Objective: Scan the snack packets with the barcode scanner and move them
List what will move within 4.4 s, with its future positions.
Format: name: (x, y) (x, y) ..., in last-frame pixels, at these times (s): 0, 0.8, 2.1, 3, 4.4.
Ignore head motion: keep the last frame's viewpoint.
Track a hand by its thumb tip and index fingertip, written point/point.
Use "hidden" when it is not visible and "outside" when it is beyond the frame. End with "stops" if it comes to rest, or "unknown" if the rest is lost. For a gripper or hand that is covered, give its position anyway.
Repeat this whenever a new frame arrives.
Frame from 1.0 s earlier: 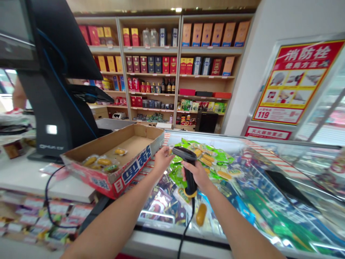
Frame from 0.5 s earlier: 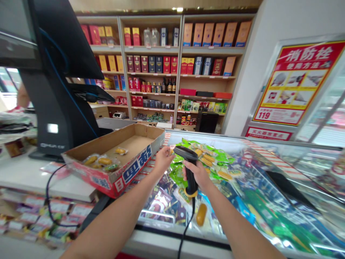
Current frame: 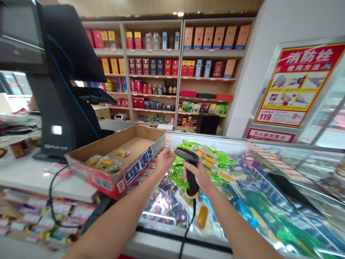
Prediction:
black and yellow barcode scanner: (190, 169) (162, 158) (191, 171) (191, 172) (216, 161)
left hand: (177, 157)/(174, 153) (132, 138)/(131, 132) (175, 157)/(175, 153) (177, 159)/(178, 154) (197, 204)/(205, 193)
right hand: (184, 163)/(185, 169) (156, 152)/(157, 157) (185, 166)/(185, 170) (183, 167)/(185, 174) (213, 154)/(208, 158)

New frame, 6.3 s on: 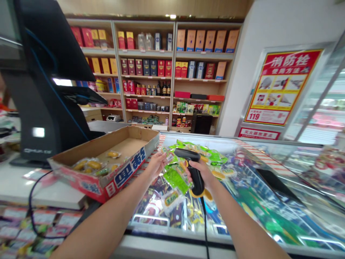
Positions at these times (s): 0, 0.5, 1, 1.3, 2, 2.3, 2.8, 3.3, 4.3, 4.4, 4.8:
black and yellow barcode scanner: (193, 168) (187, 172) (187, 172) (186, 171) (153, 160) (184, 160) (197, 162) (192, 168) (191, 168) (191, 169) (188, 166)
clear packet with yellow snack: (164, 155) (162, 152) (163, 154) (161, 151) (118, 126) (116, 162) stops
clear packet with yellow snack: (171, 199) (171, 199) (171, 199) (171, 199) (171, 199) (171, 199) (171, 191) (169, 153) (170, 155) (170, 155) (157, 142)
left hand: (169, 152)/(168, 152) (166, 150)/(165, 150) (167, 150)/(167, 150) (167, 150)/(166, 151) (117, 134)/(118, 123) (166, 183)/(165, 179) (174, 193)/(172, 185) (177, 162)/(173, 152) (178, 162)/(176, 155) (178, 162)/(175, 155) (161, 148)/(159, 141)
right hand: (189, 161)/(186, 164) (180, 171)/(184, 177) (181, 170)/(185, 177) (180, 169)/(184, 176) (145, 157)/(148, 161) (177, 155)/(178, 157) (192, 157)/(190, 160) (186, 163)/(185, 165) (185, 165)/(186, 171) (185, 165)/(186, 170) (182, 160)/(181, 163)

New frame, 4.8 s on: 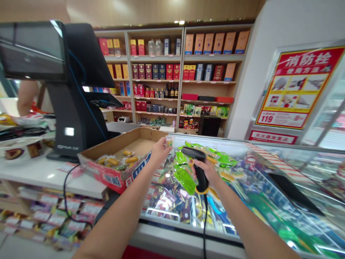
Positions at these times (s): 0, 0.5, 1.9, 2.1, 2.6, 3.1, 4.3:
black and yellow barcode scanner: (198, 165) (173, 163) (209, 170) (207, 170) (206, 171) (206, 171) (185, 159)
left hand: (171, 148)/(170, 142) (136, 136)/(130, 124) (182, 149)/(179, 151) (183, 149)/(181, 151) (183, 148)/(181, 149) (182, 149)/(182, 150) (146, 134)/(139, 122)
right hand: (192, 160)/(191, 163) (167, 158)/(168, 163) (202, 167)/(201, 168) (200, 167)/(200, 171) (199, 168)/(200, 173) (199, 169)/(201, 173) (178, 155)/(179, 159)

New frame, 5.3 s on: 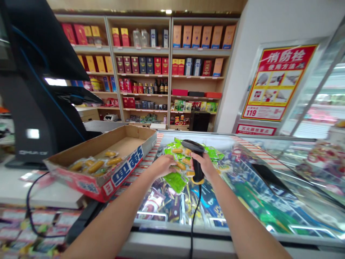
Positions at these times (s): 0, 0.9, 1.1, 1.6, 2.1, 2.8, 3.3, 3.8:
black and yellow barcode scanner: (196, 158) (191, 162) (189, 164) (189, 165) (189, 165) (159, 157) (186, 157) (194, 159)
clear packet with yellow snack: (177, 167) (162, 150) (165, 152) (166, 153) (166, 153) (102, 126) hidden hidden
green snack packet: (175, 181) (175, 181) (175, 181) (175, 181) (175, 181) (175, 181) (175, 181) (167, 175)
left hand: (174, 171)/(177, 168) (169, 152)/(164, 147) (173, 154)/(168, 153) (176, 156)/(169, 158) (175, 156)/(168, 158) (108, 134)/(101, 122) (167, 166)/(163, 163) (169, 167)/(162, 162)
right hand: (190, 153)/(190, 159) (186, 158)/(185, 161) (184, 162)/(182, 163) (183, 163)/(183, 167) (182, 162)/(183, 166) (152, 155)/(154, 160) (181, 152)/(180, 155) (190, 154)/(189, 158)

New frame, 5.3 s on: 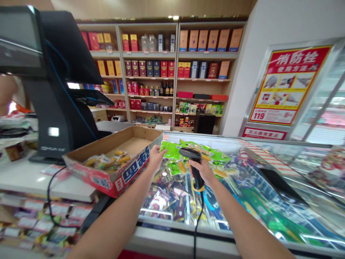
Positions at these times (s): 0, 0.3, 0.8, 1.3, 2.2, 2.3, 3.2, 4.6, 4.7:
black and yellow barcode scanner: (195, 165) (173, 155) (169, 160) (201, 161) (197, 165) (197, 165) (197, 164) (158, 154) (159, 155)
green snack packet: (171, 150) (145, 134) (117, 162) stops
green snack packet: hidden hidden hidden (175, 154) (172, 158) (172, 158) (173, 148) (102, 153) (96, 159)
left hand: (169, 148)/(162, 149) (138, 135)/(133, 133) (142, 137)/(135, 123) (177, 158)/(171, 154) (173, 154)/(167, 156) (174, 156)/(167, 157) (177, 153)/(170, 145) (113, 134)/(119, 132) (111, 140)/(118, 137)
right hand: (189, 161)/(189, 166) (166, 152)/(167, 157) (163, 156)/(164, 160) (196, 154)/(196, 159) (191, 160)/(192, 166) (191, 159)/(192, 165) (191, 159)/(191, 164) (150, 151)/(154, 160) (151, 152)/(156, 161)

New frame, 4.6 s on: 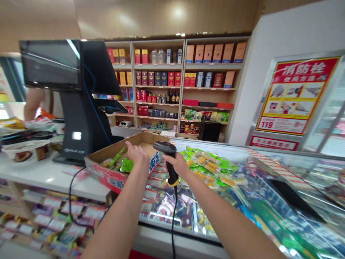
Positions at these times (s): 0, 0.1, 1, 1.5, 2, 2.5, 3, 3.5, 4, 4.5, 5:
black and yellow barcode scanner: (169, 159) (170, 160) (206, 168) (204, 170) (201, 173) (201, 174) (194, 168) (169, 161) (203, 165) (204, 169) (203, 171)
green snack packet: (118, 156) (113, 161) stops
clear packet with yellow snack: hidden hidden (183, 161) (179, 157) (177, 154) (178, 154) (167, 143) hidden hidden hidden hidden
left hand: (128, 139)/(133, 137) (126, 144)/(131, 141) (183, 164)/(183, 162) (183, 158)/(181, 155) (180, 154)/(177, 150) (182, 154)/(178, 150) (171, 146)/(166, 143) (135, 140)/(130, 130) (183, 162)/(180, 159) (183, 169)/(177, 166) (180, 170)/(178, 168)
right hand: (162, 156)/(166, 164) (163, 157)/(167, 165) (201, 162)/(201, 169) (197, 166)/(198, 172) (194, 171)/(198, 178) (194, 171)/(198, 179) (188, 165)/(190, 170) (162, 158)/(166, 166) (199, 159)/(198, 163) (198, 163)/(198, 168) (197, 166)/(198, 171)

